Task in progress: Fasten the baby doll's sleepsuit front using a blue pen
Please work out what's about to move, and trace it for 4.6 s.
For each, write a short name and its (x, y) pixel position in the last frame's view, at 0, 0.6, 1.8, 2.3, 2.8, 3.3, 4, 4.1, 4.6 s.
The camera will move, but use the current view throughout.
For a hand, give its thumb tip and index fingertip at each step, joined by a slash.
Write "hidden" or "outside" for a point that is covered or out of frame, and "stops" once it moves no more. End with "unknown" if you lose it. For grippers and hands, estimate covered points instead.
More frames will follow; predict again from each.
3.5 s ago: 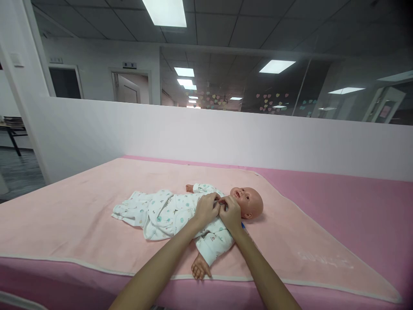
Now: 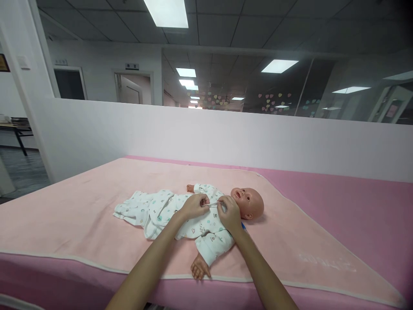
left hand: (205, 207)/(207, 207) (207, 207)/(208, 207) (201, 209)/(203, 202) (196, 212)/(196, 209) (198, 213)/(193, 211) (198, 213)/(191, 212) (194, 213)/(193, 211) stops

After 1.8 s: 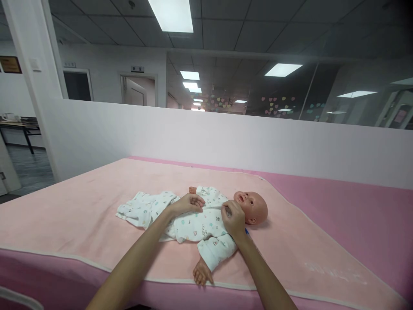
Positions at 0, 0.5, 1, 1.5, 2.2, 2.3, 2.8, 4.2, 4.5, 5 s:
left hand: (204, 212)/(206, 206) (199, 215)/(199, 212) (201, 216)/(196, 215) (201, 217)/(194, 215) (197, 216)/(196, 214) stops

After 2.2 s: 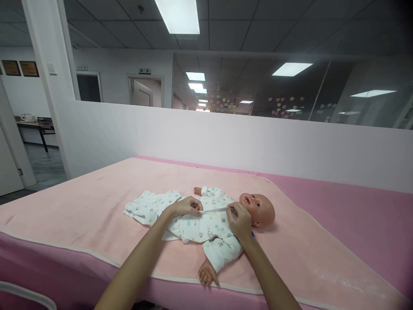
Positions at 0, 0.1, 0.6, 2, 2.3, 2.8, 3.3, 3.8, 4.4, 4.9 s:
left hand: (202, 217)/(201, 215) (202, 216)/(201, 214) (203, 214)/(202, 212) (202, 215)/(201, 214) (202, 215)/(201, 214) (201, 214)/(202, 214) (203, 211)/(203, 209) (208, 194)/(210, 194) (230, 204)/(233, 209) (228, 204)/(228, 207)

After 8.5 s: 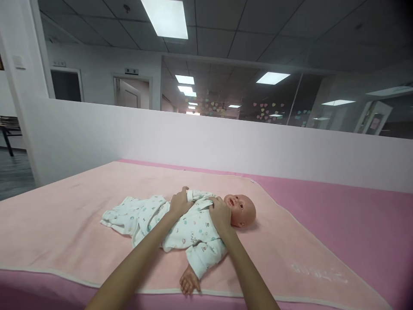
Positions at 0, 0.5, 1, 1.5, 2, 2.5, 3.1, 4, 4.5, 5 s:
right hand: (214, 204)/(210, 200) (235, 197)/(231, 198) (250, 202)/(238, 203) (251, 202)/(237, 201) (251, 202)/(238, 201) (250, 203)/(239, 202) (251, 204)/(240, 202) stops

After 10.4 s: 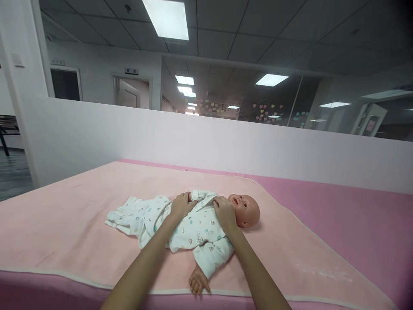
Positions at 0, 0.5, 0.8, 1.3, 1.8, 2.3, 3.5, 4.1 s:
blue-tipped pen-like thermometer: hidden (223, 196) (207, 203) (206, 198) stops
left hand: (196, 200)/(191, 200) (197, 200)/(193, 189) (206, 205)/(207, 196) (197, 195)/(197, 193) (195, 195)/(196, 195) stops
right hand: (216, 200)/(212, 202) (238, 196)/(237, 192) (217, 198)/(218, 197) (217, 199)/(219, 200) (216, 201)/(218, 196) (216, 201)/(216, 199) stops

